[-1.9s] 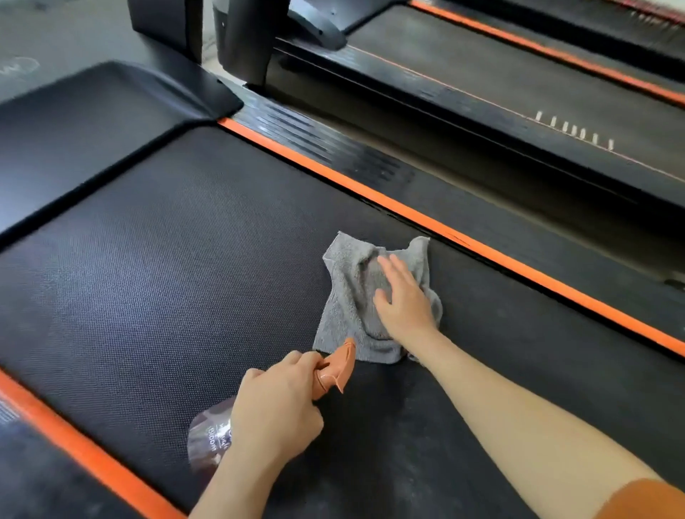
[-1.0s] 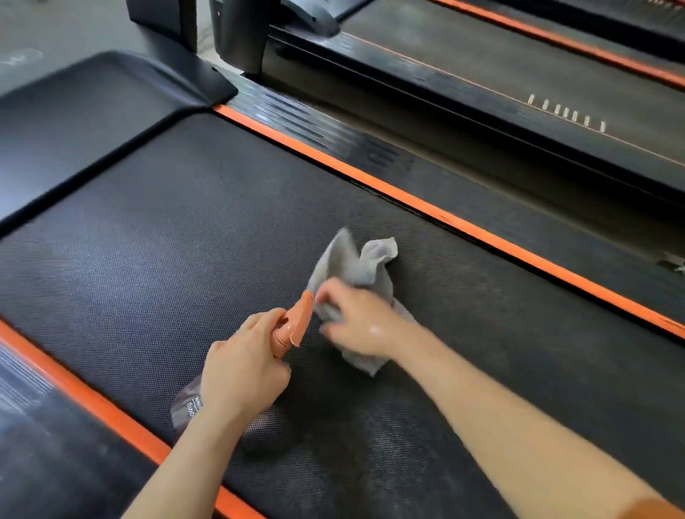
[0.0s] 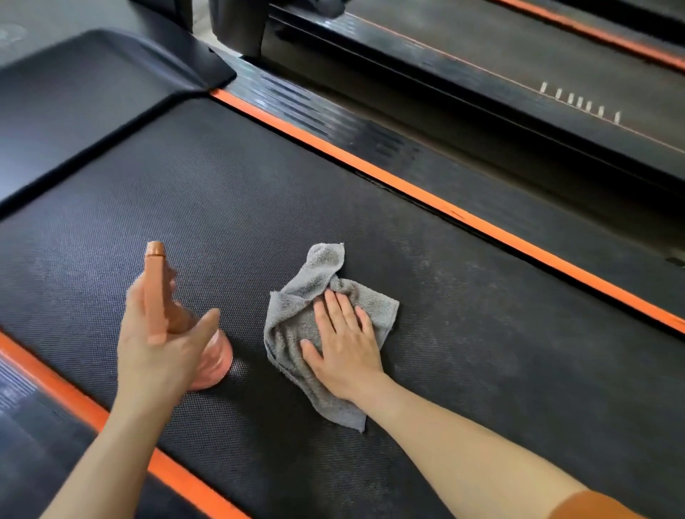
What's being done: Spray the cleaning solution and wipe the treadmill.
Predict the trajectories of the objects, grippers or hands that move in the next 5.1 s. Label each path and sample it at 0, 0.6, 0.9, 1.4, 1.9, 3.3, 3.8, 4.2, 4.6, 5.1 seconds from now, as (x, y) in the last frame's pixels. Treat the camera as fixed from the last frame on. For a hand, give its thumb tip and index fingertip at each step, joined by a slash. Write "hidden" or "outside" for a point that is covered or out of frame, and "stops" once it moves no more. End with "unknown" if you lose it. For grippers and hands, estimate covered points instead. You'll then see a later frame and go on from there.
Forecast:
gray cleaning cloth: (324, 326) (332, 323) (360, 356) (401, 368) (443, 299) (402, 236) (369, 230) (396, 239) (280, 331) (370, 325)
clear spray bottle with orange trigger: (180, 326) (171, 340) (171, 340) (171, 340) (171, 340) (171, 340) (171, 340) (171, 340) (171, 340) (150, 337)
left hand: (226, 311)/(181, 258) (297, 359)/(300, 317) (310, 383)/(328, 354) (337, 359)/(327, 370) (317, 396)/(341, 350) (342, 350)/(328, 297) (333, 356)/(325, 299) (285, 350)/(306, 318) (208, 393)/(157, 420) (180, 333)/(154, 320)
right hand: (305, 336)/(320, 294) (298, 352)/(298, 316) (339, 363)/(341, 326) (366, 361)/(377, 334) (432, 284)/(453, 264) (384, 224)/(401, 213) (349, 239)/(355, 218) (385, 238)/(390, 215) (240, 386)/(247, 350) (327, 362)/(341, 338)

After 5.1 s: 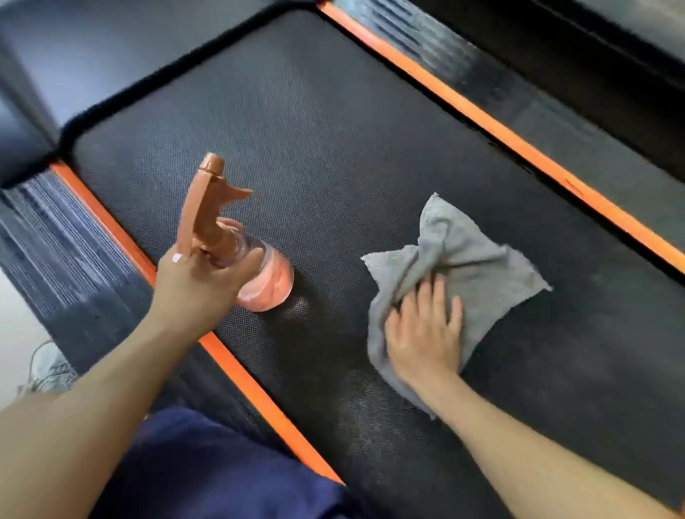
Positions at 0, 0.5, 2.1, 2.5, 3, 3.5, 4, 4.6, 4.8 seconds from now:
gray cleaning cloth: (444, 289) (334, 318) (327, 310) (323, 309) (317, 312) (394, 389) (373, 388) (431, 434) (452, 464)
clear spray bottle with orange trigger: (236, 246) (164, 238) (144, 182) (168, 203) (197, 228) (196, 260) (260, 308) stops
left hand: (264, 248)/(241, 231) (199, 245)/(176, 177) (178, 193)/(161, 190) unknown
right hand: (391, 314)/(407, 295) (301, 346)/(304, 309) (326, 337)/(321, 302) (329, 335)/(325, 300) (325, 336)/(322, 296) (403, 400)/(429, 360) (358, 425)/(366, 372) (383, 442)/(385, 396) (445, 492)/(454, 432)

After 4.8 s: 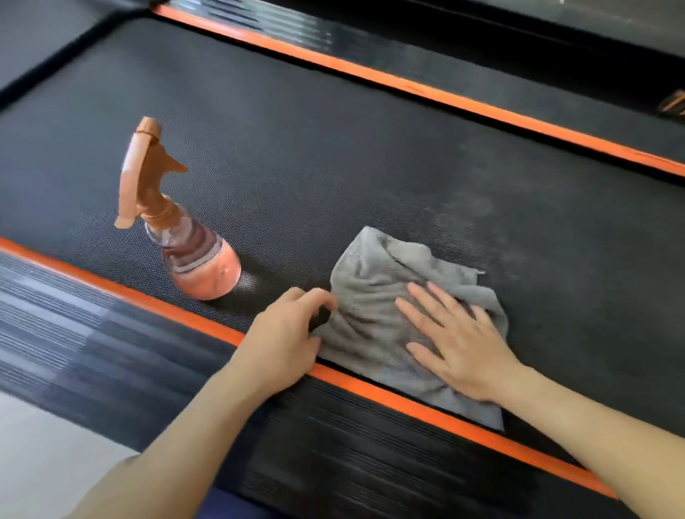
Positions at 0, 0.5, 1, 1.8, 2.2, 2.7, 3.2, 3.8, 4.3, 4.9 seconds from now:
gray cleaning cloth: (407, 316) (382, 302) (375, 278) (352, 266) (445, 217) (412, 234) (412, 235) (413, 227) (463, 266) (425, 284)
clear spray bottle with orange trigger: (177, 225) (177, 225) (177, 225) (178, 222) (230, 242) (280, 248) (279, 260) (275, 281) (283, 280) (301, 285)
left hand: (312, 338)/(334, 309) (244, 326)/(262, 305) (304, 333)/(311, 305) (229, 240)/(170, 176) (270, 241)/(257, 204) (315, 253)/(342, 216) (319, 262)/(330, 246) (321, 276)/(338, 262) (329, 275)/(341, 260) (355, 277)/(361, 261)
right hand: (408, 336)/(400, 294) (399, 299)/(397, 266) (385, 273)/(386, 241) (332, 296)/(323, 270) (420, 222)/(437, 195) (383, 246)/(392, 214) (383, 246)/(393, 212) (386, 222)/(408, 194) (447, 285)/(454, 250) (383, 301)/(393, 277)

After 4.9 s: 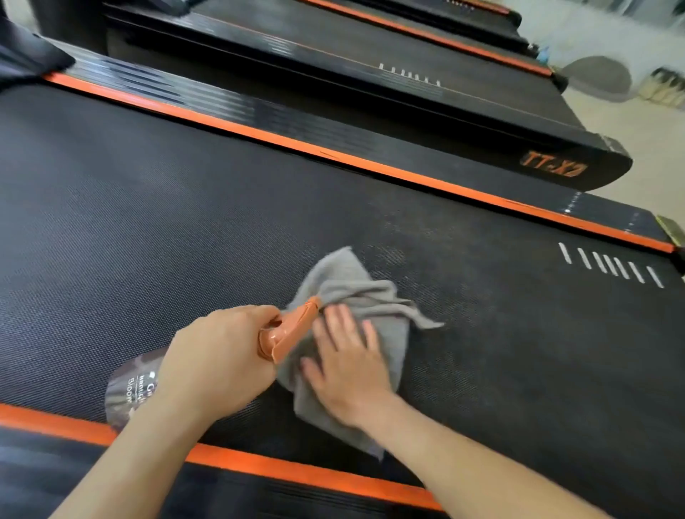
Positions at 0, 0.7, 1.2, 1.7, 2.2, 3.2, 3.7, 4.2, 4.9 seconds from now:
gray cleaning cloth: (351, 337) (281, 288) (314, 303) (312, 345) (406, 308) (355, 354) (412, 281) (399, 251) (383, 216)
clear spray bottle with orange trigger: (209, 366) (192, 298) (205, 287) stops
left hand: (268, 348)/(277, 327) (214, 285)/(200, 222) (231, 278)/(215, 233) (239, 373)/(178, 322) (198, 420)/(201, 388) (342, 409)/(311, 395) (370, 395)/(331, 348) (381, 392)/(356, 339) (367, 327)/(342, 315)
right hand: (310, 362)/(320, 333) (289, 302)/(290, 268) (305, 327)/(302, 293) (300, 386)/(292, 346) (397, 317)/(401, 307) (350, 447)/(316, 417) (391, 315)/(384, 285) (395, 263)/(391, 241) (376, 231)/(378, 211)

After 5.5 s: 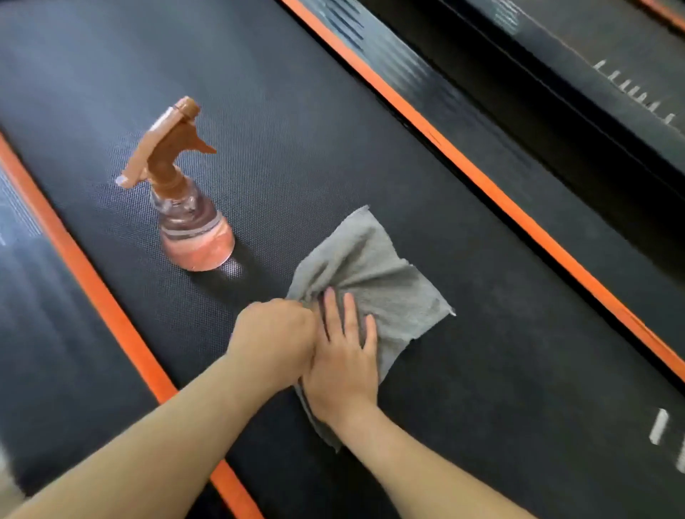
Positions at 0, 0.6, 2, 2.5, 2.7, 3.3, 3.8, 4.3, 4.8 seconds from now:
gray cleaning cloth: (364, 300) (316, 383) (305, 416) (251, 307) (267, 248) (347, 429) (299, 381) (384, 311) (390, 286)
left hand: (304, 322)/(304, 326) (241, 385)/(260, 377) (289, 352)/(314, 343) (261, 254)/(277, 276) (171, 257)/(190, 233) (267, 456)/(294, 460) (212, 370)/(213, 356) (277, 366)/(296, 322) (244, 333)/(231, 294)
right hand: (313, 339)/(327, 300) (339, 420)/(323, 372) (347, 412)/(329, 372) (311, 298)/(306, 296) (399, 218)/(392, 210) (380, 396)/(369, 367) (232, 369)/(242, 328) (380, 280)/(393, 251) (388, 263)/(398, 233)

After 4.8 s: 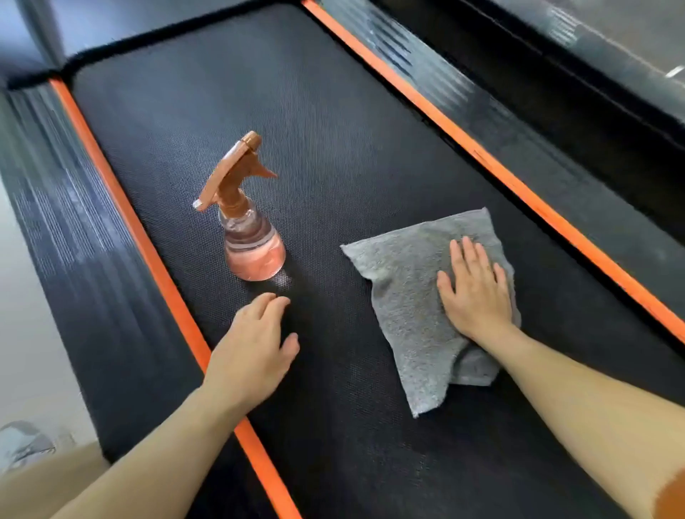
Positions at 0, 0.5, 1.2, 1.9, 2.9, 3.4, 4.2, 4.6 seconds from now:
gray cleaning cloth: (433, 300) (380, 285) (433, 237) (421, 242) (551, 376) (536, 333) (477, 347) (486, 316)
clear spray bottle with orange trigger: (242, 214) (248, 211) (261, 218) (356, 301) (435, 320) (438, 329) (448, 335) (443, 335)
left hand: (294, 333)/(284, 297) (283, 232)/(264, 213) (289, 241)/(276, 229) (368, 337)/(372, 288) (454, 344)/(457, 291) (458, 342)/(453, 314) (447, 360)/(480, 299) (443, 356)/(477, 291)
right hand: (432, 276)/(443, 247) (377, 259)/(383, 233) (438, 211)/(461, 192) (406, 204)/(421, 182) (560, 349)/(582, 328) (549, 300)/(567, 275) (455, 329)/(465, 300) (500, 279)/(523, 258)

